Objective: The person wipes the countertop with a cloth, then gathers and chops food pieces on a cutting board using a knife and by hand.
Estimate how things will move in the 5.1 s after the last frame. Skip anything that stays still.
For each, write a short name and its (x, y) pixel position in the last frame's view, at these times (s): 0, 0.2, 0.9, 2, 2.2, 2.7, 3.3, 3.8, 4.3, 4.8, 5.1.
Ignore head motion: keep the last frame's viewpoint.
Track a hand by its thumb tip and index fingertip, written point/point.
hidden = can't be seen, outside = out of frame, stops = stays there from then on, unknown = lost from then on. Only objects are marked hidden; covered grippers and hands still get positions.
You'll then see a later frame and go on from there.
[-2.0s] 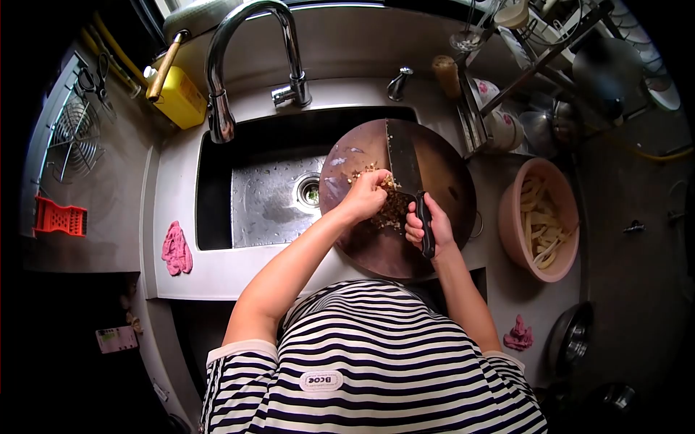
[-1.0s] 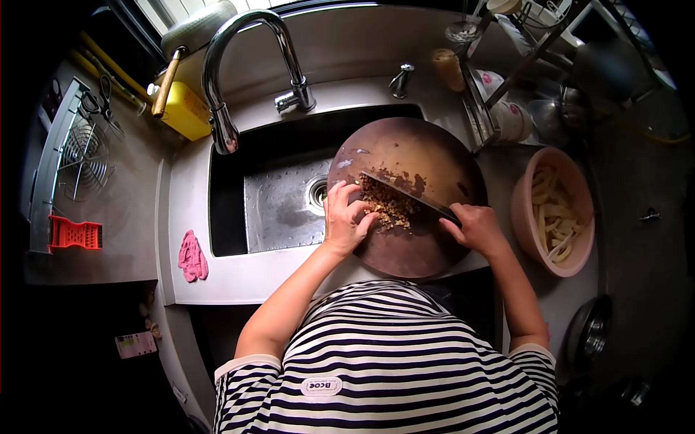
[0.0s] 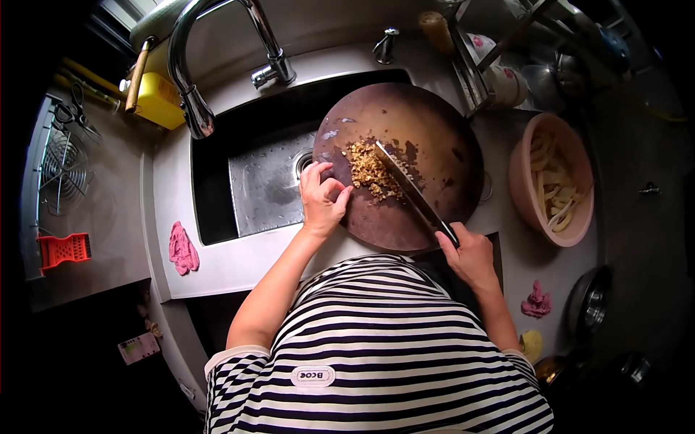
cleaver with black handle: (413, 192) (419, 192) (423, 191) (424, 185) (420, 191) (422, 182) (421, 188) (420, 177) (420, 173) (380, 165) (383, 165)
left hand: (349, 190)/(342, 189) (353, 190)/(345, 190) (340, 200)/(336, 186) stops
right hand: (439, 234)/(451, 236) (444, 235)/(456, 237) (448, 235)/(458, 237) (446, 232)/(455, 232) (445, 232)/(453, 232) (444, 231)/(451, 229) (443, 232)/(449, 229) (446, 227)/(452, 223) (447, 227)/(453, 221) (409, 208)/(422, 208) (412, 206)/(424, 203)

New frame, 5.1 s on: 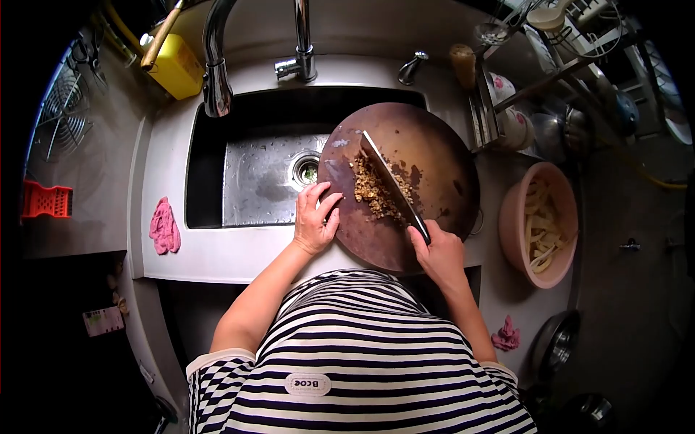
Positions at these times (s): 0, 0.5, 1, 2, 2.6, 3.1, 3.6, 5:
cleaver with black handle: (391, 184) (389, 185) (395, 181) (393, 175) (394, 178) (385, 184) (377, 188) (374, 173)
right hand: (412, 230)/(423, 229) (411, 230)/(423, 234) (417, 226)/(426, 226) (414, 224)/(424, 227) (415, 226)/(424, 226) (405, 234)/(416, 233) (401, 228)/(403, 243) (395, 219)/(395, 236)

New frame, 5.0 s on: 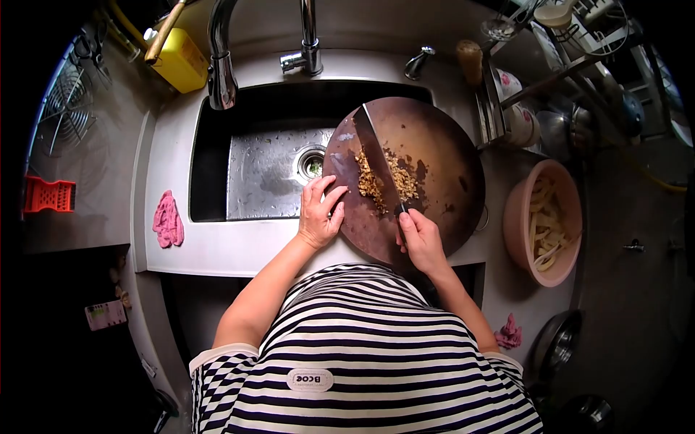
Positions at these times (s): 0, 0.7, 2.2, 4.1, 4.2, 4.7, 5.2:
cleaver with black handle: (380, 167) (395, 163) (390, 160) (408, 165) (408, 166) (404, 159) (404, 155)
right hand: (401, 214)/(400, 231) (409, 206)/(405, 221) (406, 202)/(405, 217) (423, 206)/(417, 220) (422, 208)/(416, 222) (420, 205)/(415, 221) (418, 200)/(415, 217)

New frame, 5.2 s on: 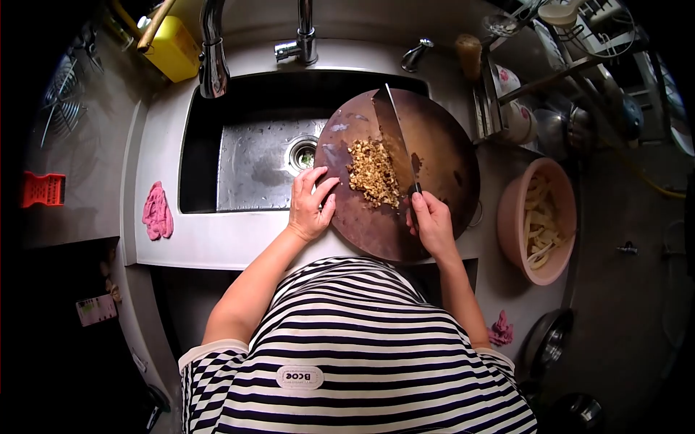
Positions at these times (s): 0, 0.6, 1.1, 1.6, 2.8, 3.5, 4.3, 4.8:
cleaver with black handle: (399, 148) (391, 148) (392, 148) (393, 161) (390, 160) (394, 164) (386, 160) (388, 162)
pink cloth: (157, 212) (157, 212) (157, 212) (157, 212) (157, 212) (157, 212) (158, 204) (142, 210)
right hand: (412, 194)/(408, 211) (406, 189)/(403, 204) (404, 195)/(401, 211) (386, 217)/(392, 214) (383, 218)/(390, 212) (381, 221)/(385, 216) stops

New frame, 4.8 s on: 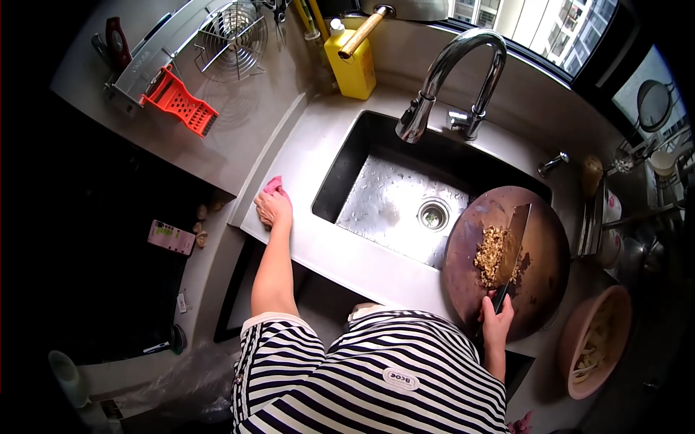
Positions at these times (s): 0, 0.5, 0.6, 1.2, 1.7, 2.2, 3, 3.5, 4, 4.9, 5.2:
cleaver with black handle: (511, 254) (499, 251) (499, 251) (507, 249) (504, 256) (518, 247) (516, 237) (517, 244) (524, 250) (512, 251) (514, 251)
pink cloth: (271, 189) (331, 134) (385, 155) (276, 192) stops
left hand: (278, 190)/(268, 194) (343, 141)/(338, 136) (379, 158)/(377, 154) (342, 211)/(335, 186) (488, 284)/(484, 282) (485, 268)/(489, 256) (482, 261)/(486, 251) (485, 264)/(489, 254) (492, 270)/(498, 258) (482, 269)/(487, 260) (481, 271)/(486, 260)
right hand: (485, 298)/(489, 295) (470, 290)/(477, 291) (471, 289)/(477, 290) (476, 289)/(481, 288) (466, 310)/(481, 290) (545, 321)/(540, 331) (537, 310)/(535, 318) (538, 311)/(537, 316) (538, 311)/(537, 316) (538, 311)/(537, 316) (567, 327)/(565, 326)

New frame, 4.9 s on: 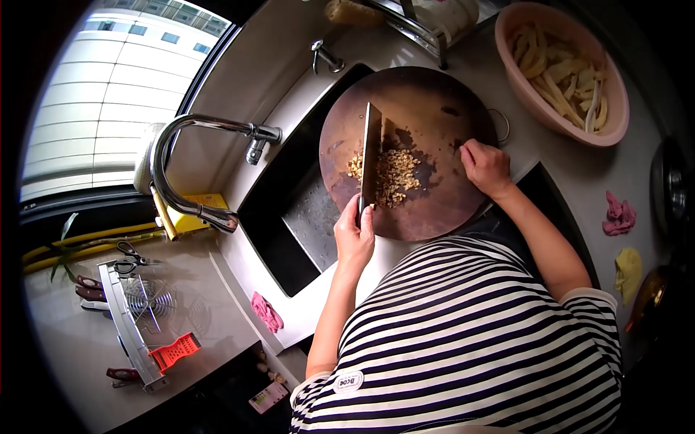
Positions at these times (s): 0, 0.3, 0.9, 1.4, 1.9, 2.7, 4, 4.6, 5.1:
cleaver with black handle: (369, 162) (365, 164) (360, 162) (375, 167) (366, 162) (377, 157) (341, 170) (345, 166) (365, 153)
left hand: (367, 207)/(364, 195) (365, 213)/(360, 200) (363, 213)/(359, 199) (374, 217)/(368, 204) (367, 213)/(361, 198) (375, 204)/(369, 190) (353, 216)/(347, 202) (357, 214)/(351, 202) (371, 204)/(364, 191)
right hand: (464, 148)/(470, 152) (467, 148)/(467, 149) outside outside/(587, 426) (514, 208)/(512, 212) (462, 145)/(478, 156) (390, 162)/(387, 164) (406, 140)/(400, 140) (454, 137)/(467, 146)

